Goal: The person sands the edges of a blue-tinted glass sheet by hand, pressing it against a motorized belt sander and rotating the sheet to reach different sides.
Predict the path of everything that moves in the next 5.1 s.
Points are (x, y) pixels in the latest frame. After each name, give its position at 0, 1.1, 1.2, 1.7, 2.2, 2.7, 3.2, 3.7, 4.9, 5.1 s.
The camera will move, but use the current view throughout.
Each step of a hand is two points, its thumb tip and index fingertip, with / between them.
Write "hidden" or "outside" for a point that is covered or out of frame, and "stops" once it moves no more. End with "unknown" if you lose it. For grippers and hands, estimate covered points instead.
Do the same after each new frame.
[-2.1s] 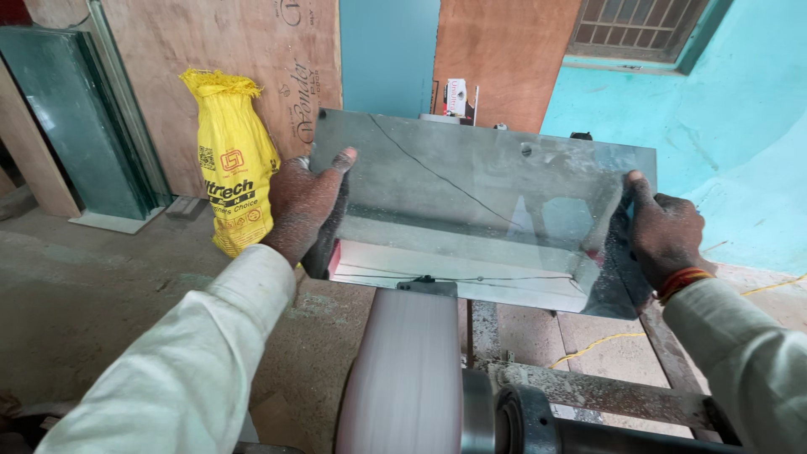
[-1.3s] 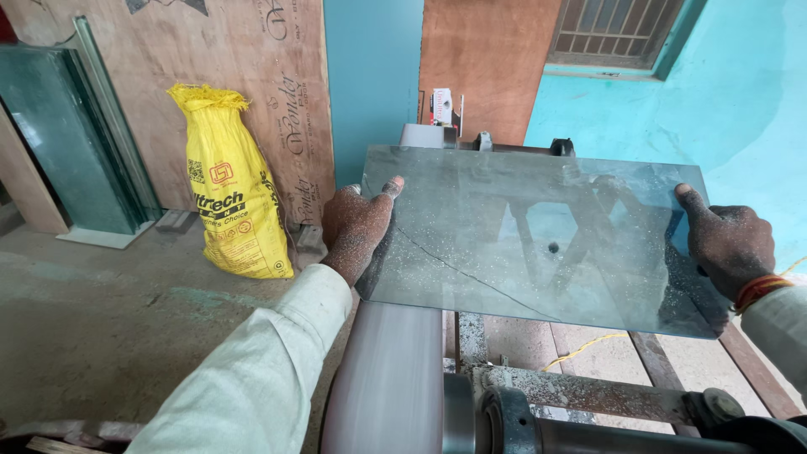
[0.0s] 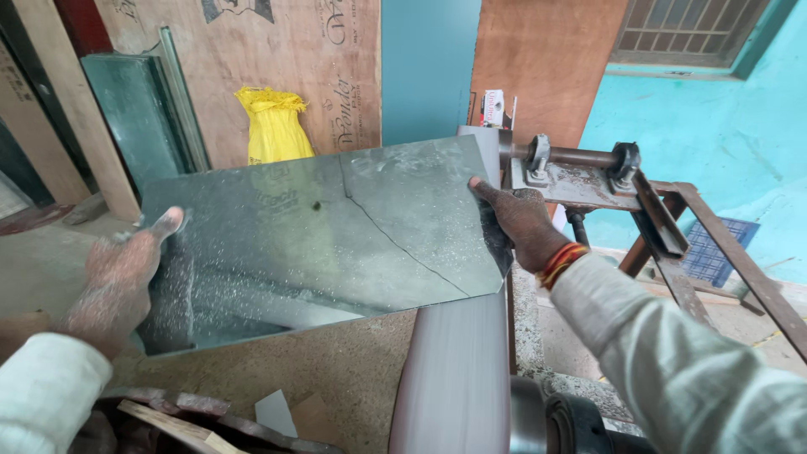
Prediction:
blue-tinted glass sheet: (325, 240) (520, 117) (527, 119) (516, 125) (514, 111) (510, 119) (497, 160) (494, 179) (497, 162) (489, 196)
left hand: (177, 217)/(158, 242) (351, 185)/(334, 197) (365, 185)/(338, 187) (363, 189)/(346, 201) (358, 188)/(347, 204) (353, 192)/(366, 204) (366, 211)/(381, 245) (375, 211)/(387, 253) (375, 211)/(354, 219) (378, 223)/(353, 231)
right hand: (475, 185)/(486, 213) (609, 95)/(585, 135) (601, 101)/(581, 140) (578, 109)/(582, 147) (566, 94)/(570, 137) (563, 101)/(564, 138) (551, 136)/(573, 163) (553, 156)/(584, 182) (557, 141)/(585, 173) (545, 168)/(557, 184)

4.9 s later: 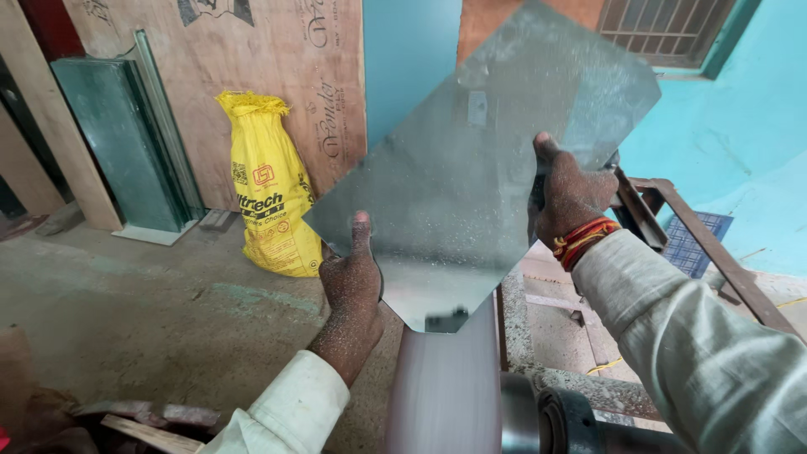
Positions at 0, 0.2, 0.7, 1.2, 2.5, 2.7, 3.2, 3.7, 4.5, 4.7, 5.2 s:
blue-tinted glass sheet: (485, 164) (478, 198) (482, 101) (429, 147) (426, 129) (428, 129) (462, 137) (508, 145) (533, 131) stops
left hand: (364, 215)/(343, 224) (367, 228)/(342, 237) (331, 190)/(342, 197) (348, 175)/(323, 162) (364, 168)/(331, 176) (366, 167)/(332, 175) (399, 172)/(363, 174) (444, 177)/(407, 177) (463, 176)/(428, 177) stops
right hand: (544, 141)/(573, 173) (533, 169)/(545, 184) (551, 115)/(565, 143) (491, 142)/(501, 164) (484, 147)/(509, 176) (486, 148)/(506, 175) (521, 153)/(528, 180) (574, 157)/(577, 193) (599, 155)/(603, 185) (599, 152)/(604, 183) (596, 150)/(596, 184)

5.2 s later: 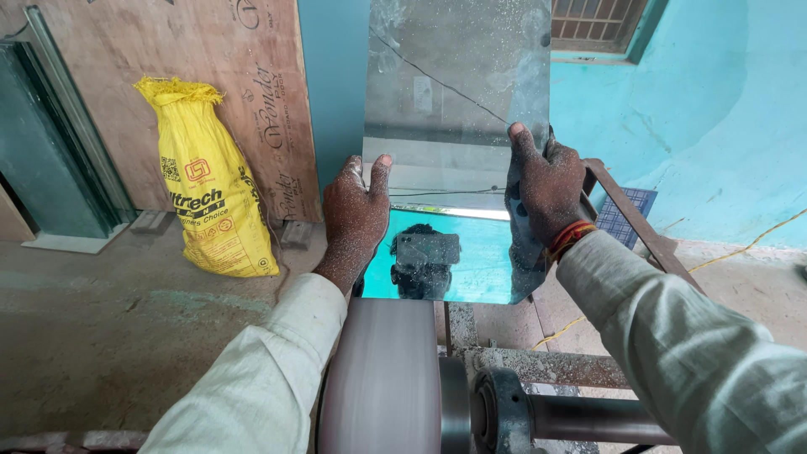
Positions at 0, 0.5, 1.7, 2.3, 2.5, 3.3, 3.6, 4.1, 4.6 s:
blue-tinted glass sheet: (454, 111) (457, 103) (374, 117) (354, 121) (353, 141) (434, 174) (454, 161) (457, 102) (407, 82)
left hand: (386, 158)/(355, 162) (387, 155)/(359, 159) (307, 165)/(291, 178) (286, 167)/(276, 188) (286, 170)/(275, 189) (375, 182)/(346, 191) (395, 176)/(361, 185) (383, 146)/(357, 156) (319, 141)/(310, 164)
right hand: (516, 129)/(521, 163) (519, 122)/(527, 168) (433, 129)/(452, 160) (412, 133)/(437, 163) (411, 138)/(435, 171) (488, 163)/(501, 196) (514, 153)/(525, 188) (520, 120)/(534, 171) (472, 109)/(479, 153)

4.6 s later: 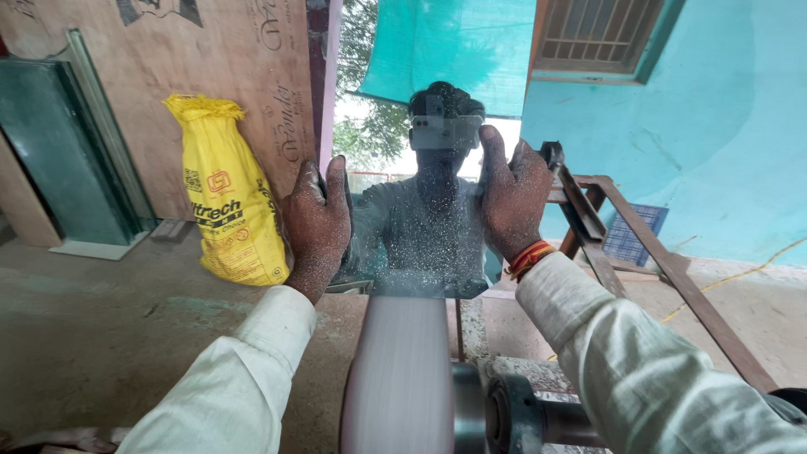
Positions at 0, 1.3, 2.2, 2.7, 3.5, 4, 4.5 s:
blue-tinted glass sheet: (426, 107) (410, 175) (437, 202) (331, 197) (413, 116) (485, 120) (434, 149)
left hand: (342, 161)/(331, 182) (348, 187)/(321, 193) (377, 211)/(349, 219) (265, 215)/(247, 242) (339, 177)/(321, 187) (405, 172)/(383, 180) (362, 183)/(354, 201)
right hand: (488, 133)/(494, 175) (470, 172)/(472, 205) (492, 192)/(505, 231) (389, 173)/(412, 199) (499, 134)/(501, 181) (560, 140)/(562, 193) (505, 162)/(499, 201)

